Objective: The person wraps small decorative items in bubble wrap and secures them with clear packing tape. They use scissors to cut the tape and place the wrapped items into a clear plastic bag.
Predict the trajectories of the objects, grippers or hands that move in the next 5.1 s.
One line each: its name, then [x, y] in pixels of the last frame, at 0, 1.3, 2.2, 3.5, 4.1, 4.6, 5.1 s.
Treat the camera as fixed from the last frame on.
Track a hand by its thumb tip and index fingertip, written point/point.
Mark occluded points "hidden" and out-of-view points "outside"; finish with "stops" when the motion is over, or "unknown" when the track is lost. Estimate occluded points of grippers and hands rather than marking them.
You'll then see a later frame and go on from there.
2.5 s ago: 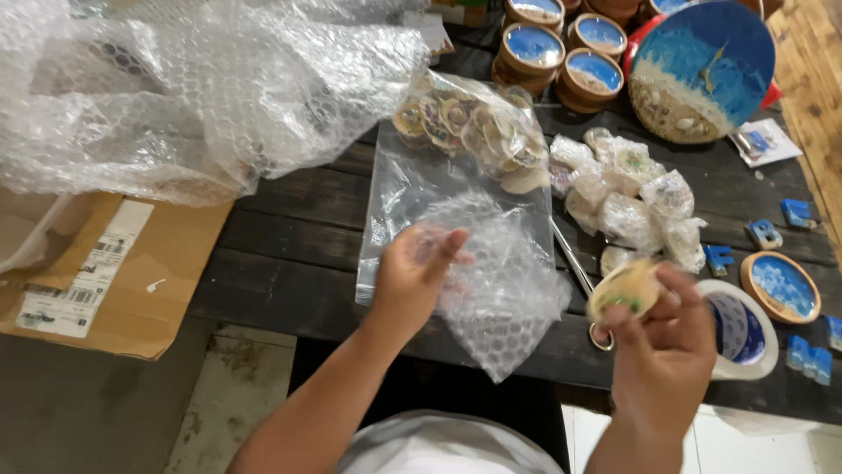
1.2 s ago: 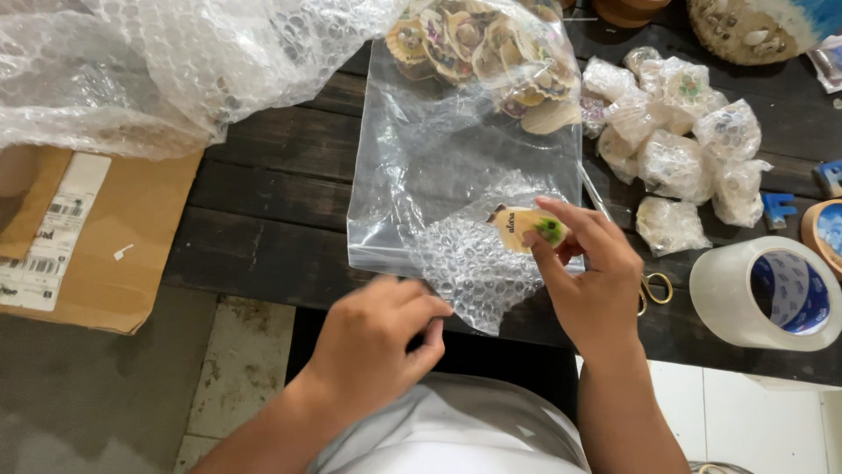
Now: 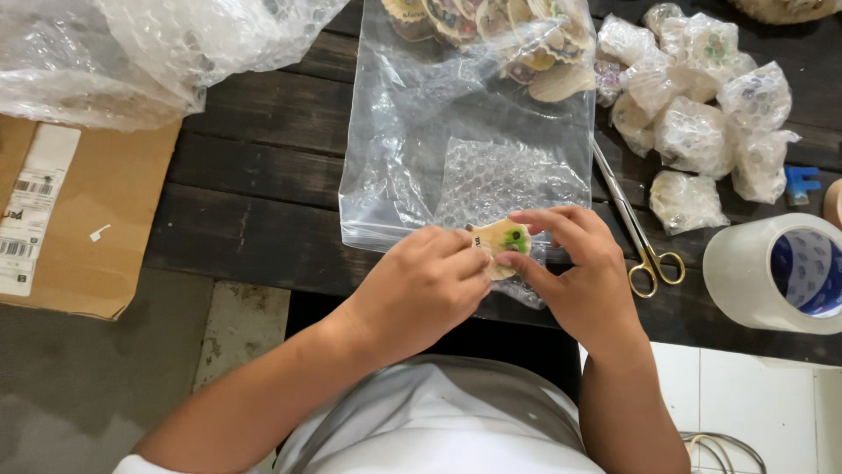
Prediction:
seashell ornament with green decoration: [500, 246] [496, 241] [511, 206] [535, 197] [519, 258] [502, 256] [509, 256]
small piece of bubble wrap: [507, 217] [506, 212] [527, 191] [538, 196] [513, 256] [500, 256] [506, 257]
left hand: [480, 273]/[476, 284] [482, 263]/[474, 263] [516, 188]/[494, 190] [549, 213]/[525, 214] [502, 245]/[500, 253] [471, 273]/[479, 266] [458, 272]/[478, 263]
right hand: [503, 254]/[513, 218] [514, 262]/[519, 225] [526, 207]/[519, 187] [537, 221]/[558, 153] [527, 298]/[521, 286] [511, 290]/[510, 285] [511, 286]/[507, 266]

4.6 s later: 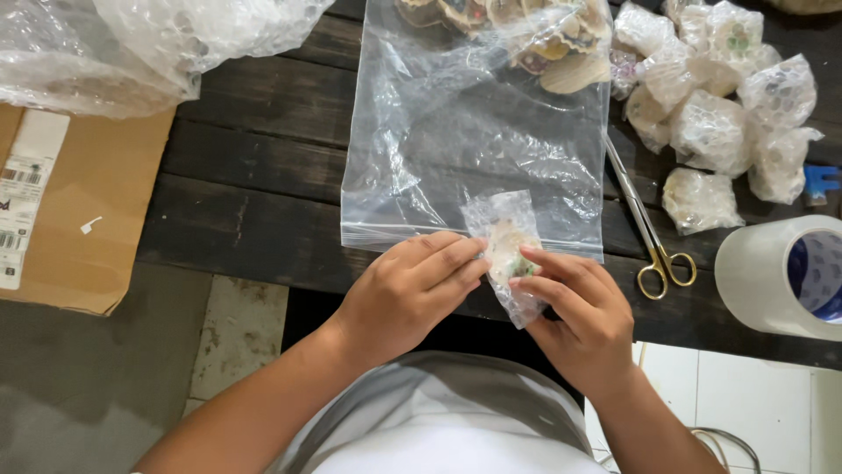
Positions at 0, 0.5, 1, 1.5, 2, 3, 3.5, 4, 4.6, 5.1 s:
left hand: [477, 273]/[486, 266] [464, 271]/[485, 262] [473, 273]/[492, 260] [485, 263]/[482, 273] [484, 282]/[491, 276] [502, 278]/[496, 274] [490, 264]/[507, 264] [518, 290]/[500, 271] [508, 270]/[501, 224] [505, 268]/[508, 227]
right hand: [519, 290]/[517, 285] [518, 286]/[514, 266] [504, 293]/[508, 259] [502, 294]/[513, 235] [503, 314]/[499, 238] [542, 290]/[539, 276] [531, 281]/[520, 270] [503, 227]/[510, 195] [512, 234]/[504, 231] [527, 244]/[520, 226]

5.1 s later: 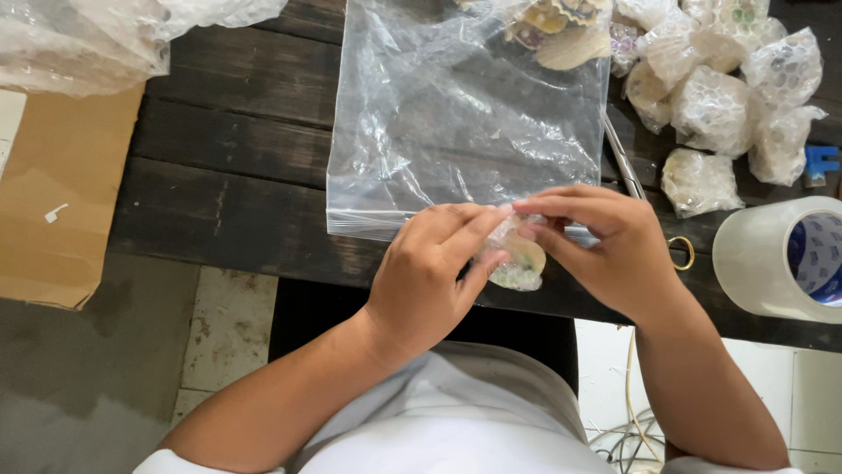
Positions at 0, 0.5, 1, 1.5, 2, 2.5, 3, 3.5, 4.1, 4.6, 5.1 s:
seashell ornament with green decoration: [516, 253] [515, 255] [515, 256] [516, 249] [513, 254] [517, 255] [495, 132] [693, 182] [579, 199] [616, 177] [724, 183]
small piece of bubble wrap: [516, 250] [515, 254] [515, 254] [516, 249] [513, 254] [517, 255] [495, 125] [690, 177] [577, 186] [612, 167] [721, 180]
roll of clear packing tape: [784, 258] [784, 258] [784, 258] [799, 260] [829, 243] [645, 257] [566, 260] [558, 290] [559, 286] [592, 271] [582, 289]
left hand: [502, 253]/[505, 211] [502, 249]/[500, 238] [505, 245]/[507, 223] [501, 242]/[501, 231] [497, 246]/[500, 235] [499, 249]/[508, 241] [450, 133]/[448, 109] [661, 156]/[655, 131] [520, 216]/[514, 170] [564, 185]/[558, 148] [689, 156]/[695, 127]
right hand: [525, 229]/[518, 210] [508, 224]/[507, 218] [517, 248]/[512, 229] [702, 229]/[734, 224] [820, 278]/outside [676, 317]/[697, 250] [601, 319]/[611, 260] [549, 351]/[585, 251] [539, 330]/[593, 277] [589, 252]/[594, 204] [588, 276]/[546, 240]

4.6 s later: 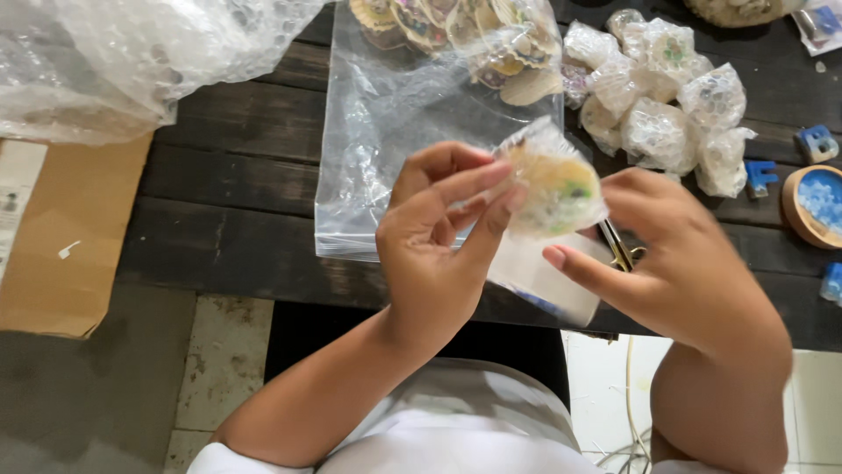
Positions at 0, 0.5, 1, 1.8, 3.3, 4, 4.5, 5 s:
seashell ornament with green decoration: [554, 191] [646, 193] [627, 192] [626, 199] [635, 204] [638, 209] stops
small piece of bubble wrap: [550, 183] [644, 190] [628, 189] [625, 195] [632, 200] [636, 205] stops
roll of clear packing tape: [549, 274] [542, 290] [535, 289] [540, 292] [543, 295] stops
left hand: [513, 200]/[506, 170] [617, 172]/[619, 149] [605, 173]/[608, 151] [600, 178]/[612, 159] [609, 182]/[625, 166] [616, 187]/[632, 172] [610, 193]/[631, 176] [610, 193]/[633, 176]
right hand: [549, 259]/[553, 218] [551, 281]/[515, 252] [567, 291]/[519, 255] [563, 268]/[536, 264] [584, 271]/[557, 288] [575, 277]/[543, 278] [569, 289]/[544, 295] [574, 288]/[551, 286]

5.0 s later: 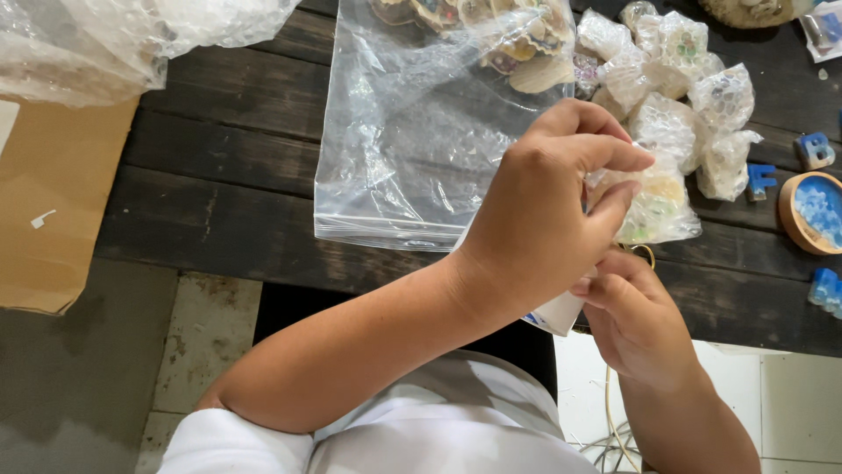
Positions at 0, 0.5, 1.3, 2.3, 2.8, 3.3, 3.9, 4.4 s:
right hand: [576, 281]/[554, 278] [571, 303]/[563, 300] [573, 290]/[594, 317] [564, 315]/[549, 281] [560, 321]/[546, 269] [565, 317]/[548, 264] [576, 319]/[554, 296] [576, 302]/[604, 321]

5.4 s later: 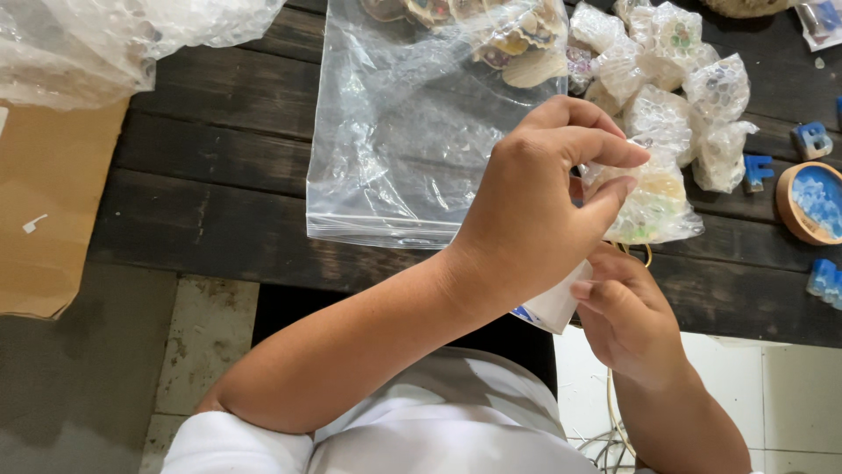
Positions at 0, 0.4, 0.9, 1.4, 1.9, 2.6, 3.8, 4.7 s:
seashell ornament with green decoration: [651, 200] [646, 200] [647, 201] [647, 205] [648, 205] [626, 187] [626, 191] [627, 195]
small piece of bubble wrap: [649, 196] [644, 196] [644, 197] [645, 201] [645, 202] [625, 182] [625, 187] [629, 191]
left hand: [621, 181]/[645, 166] [620, 179]/[640, 165] [616, 180]/[642, 166] [615, 183]/[641, 168] [618, 185]/[643, 167] [598, 169]/[622, 150] [605, 164]/[625, 151] [603, 177]/[622, 166]
right hand: [578, 287]/[543, 262] [577, 275]/[539, 262] [581, 273]/[543, 261] [588, 266]/[550, 263] [601, 280]/[588, 271] [544, 310]/[535, 246] [567, 310]/[563, 299] [579, 303]/[558, 295]

